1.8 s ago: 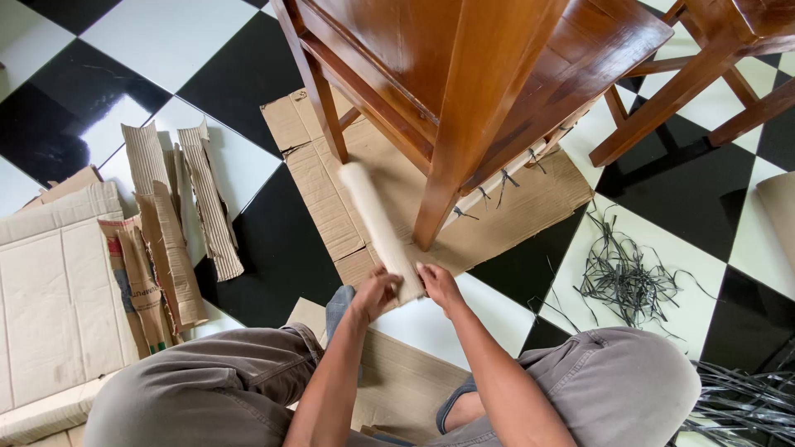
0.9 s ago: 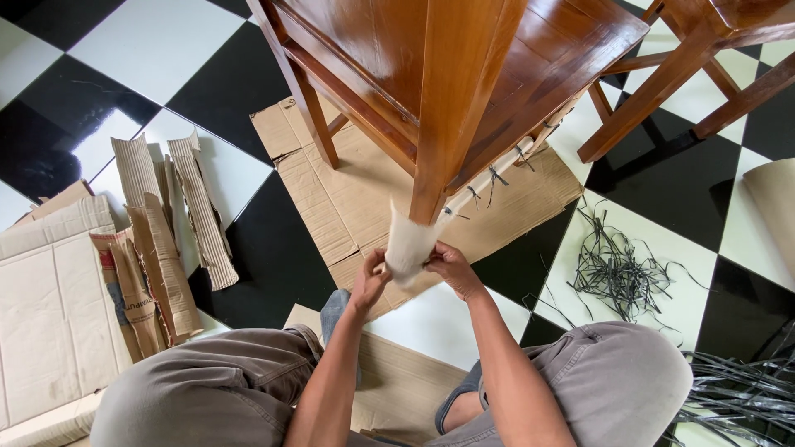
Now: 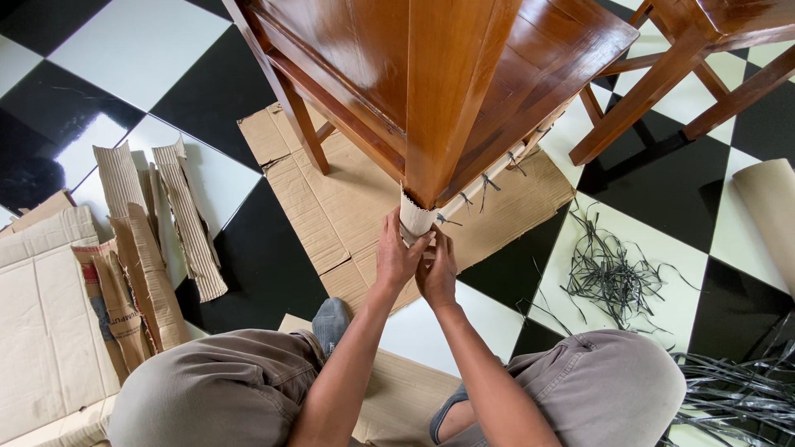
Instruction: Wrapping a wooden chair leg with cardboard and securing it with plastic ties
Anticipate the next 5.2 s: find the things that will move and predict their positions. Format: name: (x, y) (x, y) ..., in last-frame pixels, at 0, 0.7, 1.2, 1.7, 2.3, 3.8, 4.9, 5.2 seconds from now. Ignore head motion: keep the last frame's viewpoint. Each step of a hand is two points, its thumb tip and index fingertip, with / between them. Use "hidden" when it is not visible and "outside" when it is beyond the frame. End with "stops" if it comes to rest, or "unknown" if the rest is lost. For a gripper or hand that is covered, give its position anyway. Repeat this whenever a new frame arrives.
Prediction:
curled corrugated cardboard strip: (417, 221) (415, 222) (411, 226) (421, 230) stops
left hand: (433, 238)/(404, 207) (429, 244)/(390, 207) (413, 256)/(399, 243) (475, 301)/(470, 292) (488, 338)/(482, 318) (443, 264)/(442, 266) (457, 244)/(437, 215) (437, 252)/(434, 210)
right hand: (421, 253)/(432, 224) (416, 249)/(435, 223) (431, 260)/(446, 240) (499, 289)/(501, 284) (580, 312)/(586, 306) (460, 279)/(461, 277) (452, 237)/(448, 226) (416, 234)/(436, 222)

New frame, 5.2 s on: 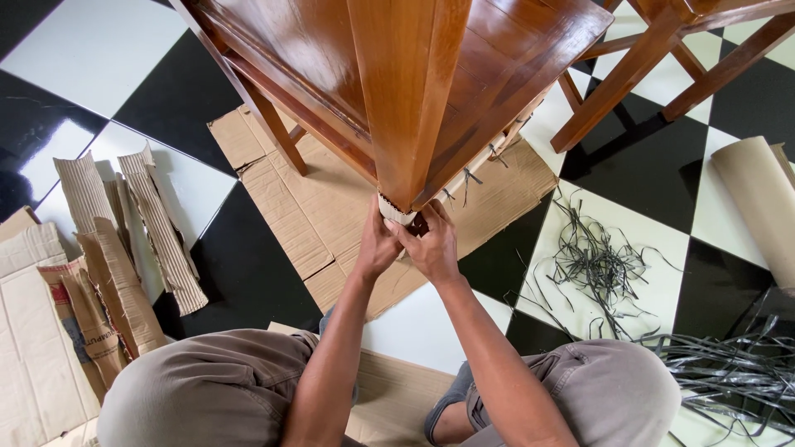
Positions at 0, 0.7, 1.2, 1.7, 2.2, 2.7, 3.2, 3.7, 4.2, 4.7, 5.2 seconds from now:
black plastic tie: hidden hidden hidden (380, 216) (397, 225) (397, 239) (396, 242) (393, 238) (390, 230) (392, 236) (392, 227)
left hand: (407, 236)/(402, 194) (373, 200)/(379, 189) (381, 193)/(384, 192) (359, 207)/(365, 208) (391, 227)/(391, 227) (397, 234)/(394, 237) (403, 245)/(399, 242) (392, 253)/(394, 242) (389, 245)/(390, 242) (393, 235)/(391, 233) (387, 220)/(389, 229)
right hand: (383, 218)/(402, 205) (378, 225)/(394, 212) (382, 231)/(395, 213) (384, 218)/(410, 206) (401, 233)/(412, 227) (396, 246)/(394, 251) (405, 240)/(404, 244) (393, 237)/(394, 236) (400, 245)/(393, 236) (395, 242)/(394, 238) (397, 235)/(399, 235)

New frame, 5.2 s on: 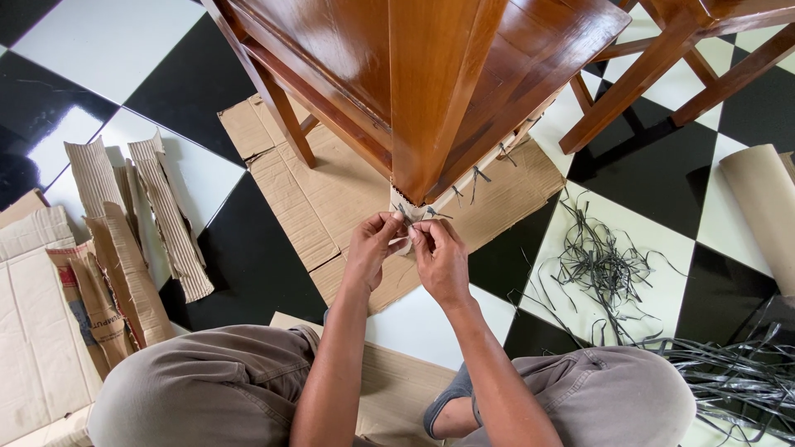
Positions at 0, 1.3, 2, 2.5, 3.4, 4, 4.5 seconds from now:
left hand: (401, 215)/(402, 223) (407, 234)/(402, 226) (399, 222)/(397, 220) (421, 244)/(418, 240) (413, 244)/(411, 235) (406, 246)/(407, 236) (409, 222)/(412, 225)
right hand: (412, 229)/(413, 229) (424, 232)/(422, 225) (437, 219)/(441, 223) (419, 250)/(418, 251) (423, 231)/(421, 239) (418, 231)/(413, 228) (418, 231)/(417, 229)

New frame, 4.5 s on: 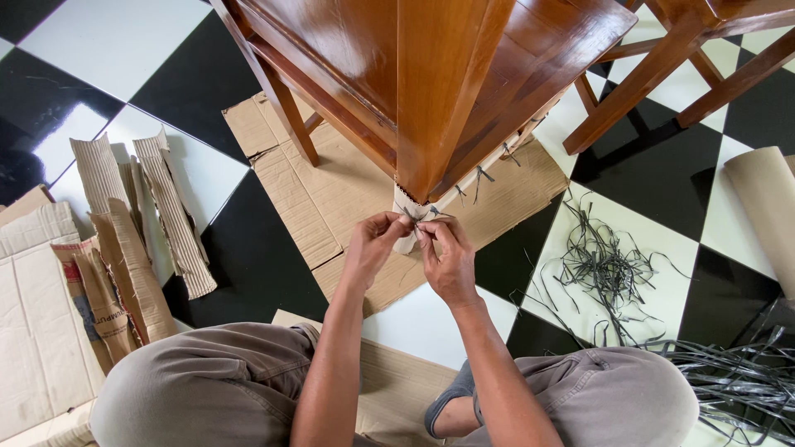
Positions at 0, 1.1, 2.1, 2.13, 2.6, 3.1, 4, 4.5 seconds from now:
left hand: (409, 219)/(412, 223) (414, 223)/(415, 230) (409, 223)/(413, 229) (409, 223)/(413, 229) (409, 223)/(411, 230) (411, 234)/(413, 224) (399, 226)/(404, 221) (397, 220)/(397, 216)
right hand: (418, 229)/(417, 227) (419, 229)/(416, 227) (418, 226)/(416, 227) (419, 227)/(416, 227) (419, 228)/(413, 227) (418, 229)/(414, 227) (428, 228)/(429, 227) (432, 228)/(433, 234)

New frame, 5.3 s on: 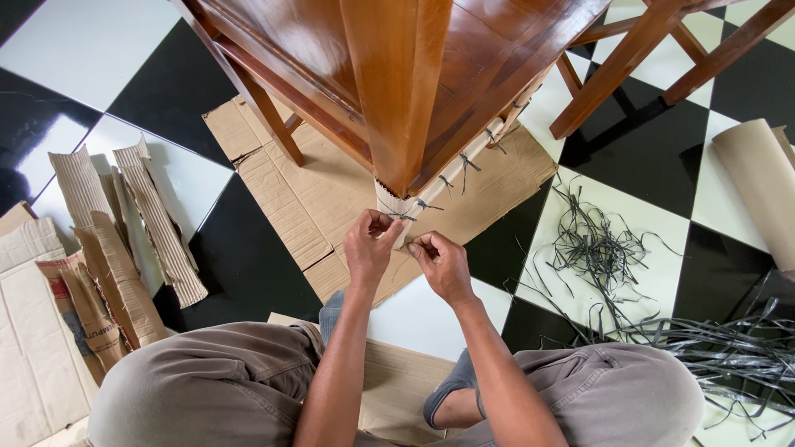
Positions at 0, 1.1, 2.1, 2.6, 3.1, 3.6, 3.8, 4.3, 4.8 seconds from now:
black plastic tie: hidden hidden (461, 259) (463, 268) (445, 241) (425, 241) (423, 221) (407, 224) (395, 244)
left hand: (402, 223)/(388, 226) (452, 302)/(444, 304) (459, 260)/(466, 263) (465, 275)/(467, 278) (392, 256)/(392, 252) (375, 186)/(385, 182) (378, 204)/(382, 195) (372, 230)/(373, 229) (391, 234)/(387, 236)
right hand: (408, 246)/(411, 249) (534, 288)/(537, 282) (461, 293)/(455, 292) (471, 258)/(463, 263) (450, 241)/(450, 241) (408, 204)/(402, 205) (409, 208)/(405, 212) (411, 223)/(411, 220) (403, 243)/(403, 241)

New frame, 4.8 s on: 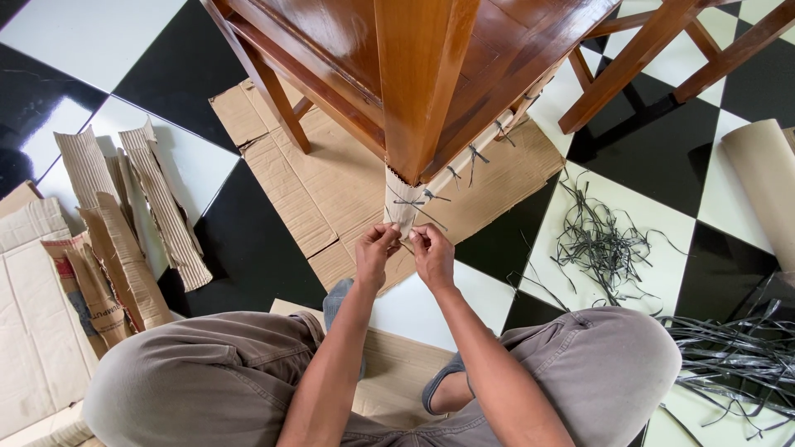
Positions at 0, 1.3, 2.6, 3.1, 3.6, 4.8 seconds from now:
left hand: (398, 227)/(395, 228) (413, 248)/(411, 245) (382, 216)/(391, 230) (398, 225)/(398, 231) (403, 237)/(399, 229) (392, 229)/(392, 227)
right hand: (410, 236)/(410, 234) (400, 235)/(404, 234) (405, 237)/(404, 236) (406, 235)/(406, 235) (407, 239)/(401, 235) (430, 222)/(437, 230)

